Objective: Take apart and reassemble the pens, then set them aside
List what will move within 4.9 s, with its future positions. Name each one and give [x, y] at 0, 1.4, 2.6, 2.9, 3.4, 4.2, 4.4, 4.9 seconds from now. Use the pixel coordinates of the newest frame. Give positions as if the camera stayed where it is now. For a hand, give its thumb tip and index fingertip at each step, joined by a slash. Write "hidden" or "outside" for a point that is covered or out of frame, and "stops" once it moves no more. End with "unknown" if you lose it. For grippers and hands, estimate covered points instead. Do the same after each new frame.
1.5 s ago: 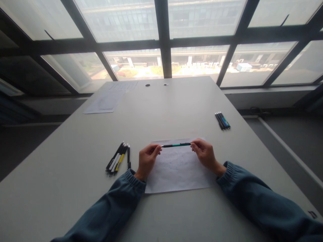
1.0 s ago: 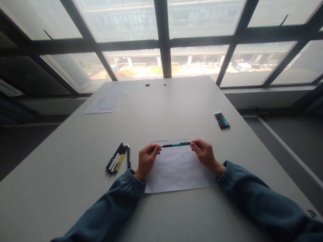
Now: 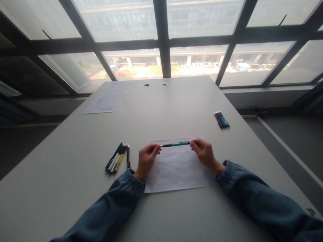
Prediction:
right hand: [192, 143]/[191, 146] [192, 143]/[191, 147] [191, 143]/[192, 149] [191, 143]/[192, 150] [191, 143]/[193, 151] stops

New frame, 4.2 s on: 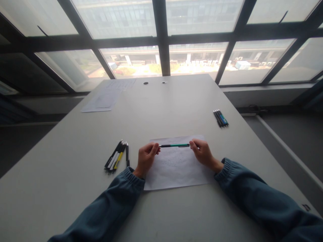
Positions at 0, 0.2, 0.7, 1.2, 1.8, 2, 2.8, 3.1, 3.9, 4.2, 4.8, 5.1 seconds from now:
teal and black pen barrel: [175, 146] [175, 146] [175, 146] [176, 147] [177, 150] [177, 151] [180, 150] stops
small silver pen tip: [160, 146] [160, 146] [160, 146] [163, 149] hidden hidden [166, 149] [166, 150] [165, 152] [164, 153] [166, 150] [166, 150]
left hand: [158, 144]/[159, 151] [158, 144]/[159, 152] [158, 144]/[160, 152] [162, 148]/[162, 154] [165, 154]/[162, 157] [164, 153]/[160, 160] [167, 154]/[166, 148] [166, 153]/[166, 151] [165, 152]/[163, 157] [163, 152]/[160, 161] [166, 153]/[166, 150] [165, 152]/[165, 151]
right hand: [190, 142]/[194, 151] [190, 142]/[194, 151] [191, 142]/[194, 151] [191, 142]/[193, 151] [184, 146]/[187, 153] [183, 148]/[186, 154] [188, 149]/[189, 152] [187, 149]/[189, 152] [187, 151]/[189, 153] [186, 152]/[187, 151] [188, 149]/[189, 150] [188, 150]/[189, 150]

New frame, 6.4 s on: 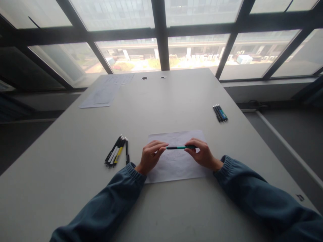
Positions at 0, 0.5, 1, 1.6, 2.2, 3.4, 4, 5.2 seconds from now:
teal and black pen barrel: [181, 147] [181, 145] [184, 142] [197, 133] [189, 139] stops
thin pen refill: hidden hidden [168, 142] [168, 139] [176, 146] [176, 147] [179, 144] [183, 148]
small silver pen tip: [166, 148] [167, 144] [163, 142] [160, 140] [168, 146] [169, 146] [168, 146] [164, 143]
left hand: [165, 148]/[168, 147] [167, 148]/[169, 143] [164, 144]/[164, 144] [160, 141]/[161, 142] [168, 147]/[168, 146] [170, 148]/[169, 147] [168, 147]/[169, 146] [164, 145]/[166, 144]
right hand: [186, 150]/[185, 147] [187, 147]/[186, 145] [189, 144]/[189, 142] [201, 134]/[200, 133] [192, 138]/[191, 137] [187, 151]/[185, 148] [191, 146]/[190, 147] [193, 144]/[192, 146]

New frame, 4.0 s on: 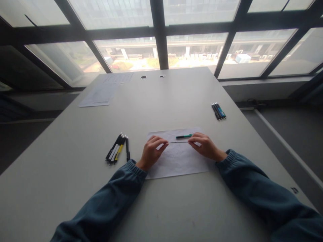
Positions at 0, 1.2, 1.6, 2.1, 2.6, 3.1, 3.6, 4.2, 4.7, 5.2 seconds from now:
left hand: [168, 144]/[168, 144] [164, 142]/[166, 142] [162, 143]/[166, 136] [164, 143]/[167, 141] [168, 147]/[170, 146] [168, 147]/[169, 147] [168, 146]/[169, 146] [170, 147]/[170, 148] [164, 141]/[165, 136] [165, 142]/[166, 141]
right hand: [190, 143]/[189, 145] [192, 141]/[191, 144] [192, 141]/[192, 144] [198, 134]/[197, 138] [190, 143]/[188, 143] [189, 143]/[189, 146] [187, 144]/[188, 146] [182, 148]/[184, 149] [185, 144]/[185, 146] [187, 141]/[186, 144]

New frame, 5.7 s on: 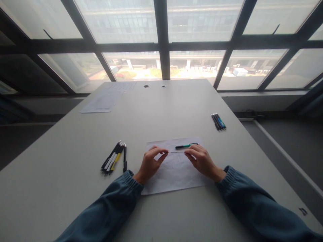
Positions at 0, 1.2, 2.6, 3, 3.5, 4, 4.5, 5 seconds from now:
teal and black pen barrel: [187, 146] [187, 146] [193, 150] [184, 153] stops
right hand: [186, 153]/[185, 156] [181, 159]/[180, 160] [194, 150]/[192, 150] [186, 154]/[185, 155] stops

